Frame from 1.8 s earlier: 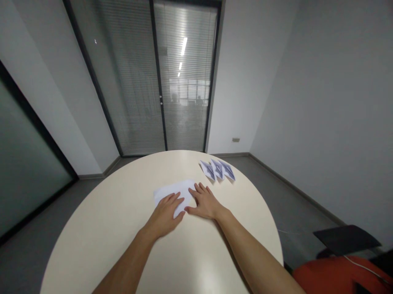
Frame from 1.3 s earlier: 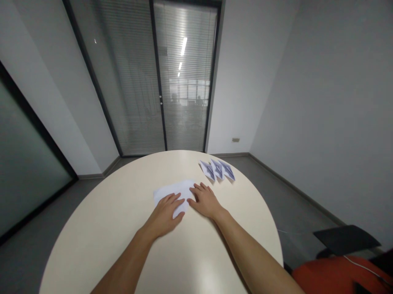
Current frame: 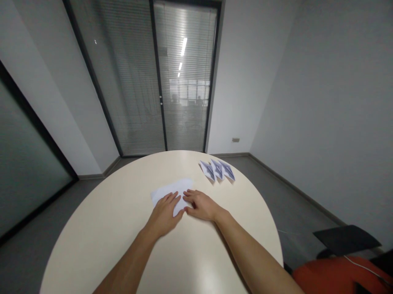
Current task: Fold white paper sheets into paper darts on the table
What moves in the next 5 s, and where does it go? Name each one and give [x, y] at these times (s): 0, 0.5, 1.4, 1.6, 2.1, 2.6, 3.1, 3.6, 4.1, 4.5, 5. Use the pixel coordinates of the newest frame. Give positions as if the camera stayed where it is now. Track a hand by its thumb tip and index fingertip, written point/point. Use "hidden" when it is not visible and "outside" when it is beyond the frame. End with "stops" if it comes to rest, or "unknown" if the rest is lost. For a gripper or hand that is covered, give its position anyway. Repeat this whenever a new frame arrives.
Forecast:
left hand: [183, 209]/[182, 197] [180, 211]/[181, 197] [182, 215]/[185, 200] [184, 217]/[186, 202] [183, 223]/[188, 204] [182, 218]/[187, 209] [182, 214]/[187, 208] [181, 205]/[183, 204] [177, 201]/[176, 194] [175, 202]/[174, 191] [172, 202]/[175, 193]
right hand: [185, 210]/[181, 201] [186, 208]/[181, 204] [188, 203]/[185, 201] [189, 201]/[186, 199] [191, 198]/[187, 197] [192, 198]/[187, 196] [192, 199]/[188, 197] [191, 201]/[188, 197] [188, 204]/[187, 201] [187, 208]/[187, 201] [187, 210]/[185, 198]

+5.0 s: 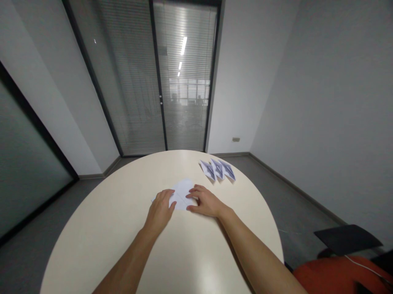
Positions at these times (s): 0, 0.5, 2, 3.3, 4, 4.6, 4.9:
left hand: [172, 201]/[175, 192] [178, 204]/[180, 201] [176, 204]/[182, 200] [176, 203]/[170, 194] [179, 204]/[173, 194] [178, 205]/[182, 200] [174, 205]/[182, 202]
right hand: [188, 210]/[186, 198] [187, 208]/[185, 196] [188, 204]/[189, 190] [189, 206]/[189, 195] [191, 201]/[190, 197] [192, 199]/[191, 193] [194, 197]/[191, 195]

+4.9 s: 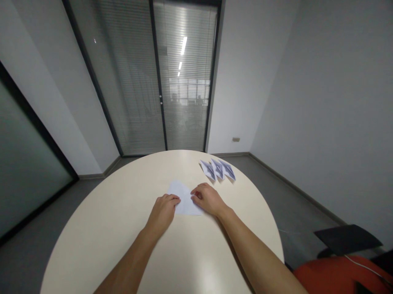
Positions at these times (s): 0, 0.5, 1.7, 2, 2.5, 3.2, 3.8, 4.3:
left hand: [174, 205]/[182, 202] [185, 209]/[183, 200] [180, 214]/[184, 205] [177, 213]/[183, 207] [176, 207]/[184, 201] [173, 201]/[177, 200] [172, 202]/[177, 196] [172, 203]/[175, 196]
right hand: [194, 197]/[191, 195] [193, 199]/[187, 198] [192, 205]/[187, 199] [191, 208]/[187, 198] [191, 203]/[189, 197] [195, 193]/[190, 192] [198, 194]/[191, 185] [200, 193]/[191, 183]

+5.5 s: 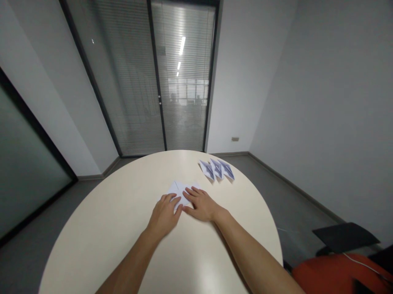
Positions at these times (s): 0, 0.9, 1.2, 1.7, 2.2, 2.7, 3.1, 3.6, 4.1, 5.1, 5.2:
white folded paper sheet: [181, 198] [176, 198] [174, 202] [174, 207] [174, 205] [176, 198] [177, 195] [180, 194] [181, 191] [181, 198] [181, 199]
left hand: [180, 204]/[182, 198] [179, 206]/[176, 198] [176, 205]/[172, 195] [174, 210]/[174, 199] [173, 210]/[178, 199] [181, 212]/[182, 199] [177, 207]/[183, 204] [175, 202]/[180, 202] [168, 195]/[169, 193] [164, 198]/[162, 192] [164, 198]/[163, 193]
right hand: [183, 208]/[183, 192] [188, 203]/[188, 205] [186, 211]/[188, 215] [191, 200]/[185, 194] [188, 202]/[185, 199] [188, 202]/[185, 203] [187, 206]/[185, 199] [193, 198]/[189, 194] [196, 190]/[194, 189] [197, 189]/[200, 190] [198, 191]/[199, 191]

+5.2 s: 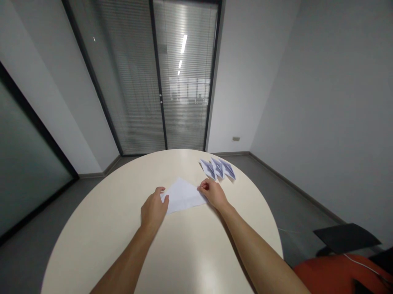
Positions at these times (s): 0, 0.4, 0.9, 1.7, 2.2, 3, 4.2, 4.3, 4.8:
white folded paper sheet: [182, 197] [183, 199] [185, 199] [186, 207] [185, 201] [179, 193] [177, 191] stops
left hand: [165, 196]/[164, 190] [166, 199]/[165, 193] [167, 203]/[180, 196] [178, 205]/[186, 203] [179, 203]/[183, 198] [177, 201]/[176, 196] [180, 206]/[181, 201] [180, 205]/[181, 200] [180, 202]/[181, 201]
right hand: [199, 189]/[201, 189] [200, 190]/[202, 191] [200, 189]/[197, 187] [189, 200]/[190, 186] [189, 201]/[189, 188] [188, 201]/[183, 200] [184, 211]/[182, 202] [184, 212]/[182, 202] [186, 205]/[184, 204]

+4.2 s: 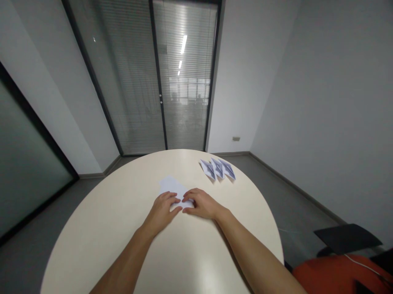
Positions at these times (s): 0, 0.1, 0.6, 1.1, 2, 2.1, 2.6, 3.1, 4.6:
left hand: [179, 207]/[180, 202] [179, 207]/[180, 201] [179, 204]/[180, 202] [178, 204]/[179, 207] [179, 204]/[179, 206] [180, 206]/[179, 206] [179, 205]/[178, 201] [178, 207]/[179, 212] [178, 204]/[174, 201]
right hand: [183, 213]/[181, 203] [183, 213]/[181, 203] [185, 206]/[184, 206] [188, 202]/[187, 202] [187, 207]/[181, 205] [188, 207]/[180, 206] [187, 208]/[181, 201] [190, 203]/[184, 200] [191, 200]/[187, 195]

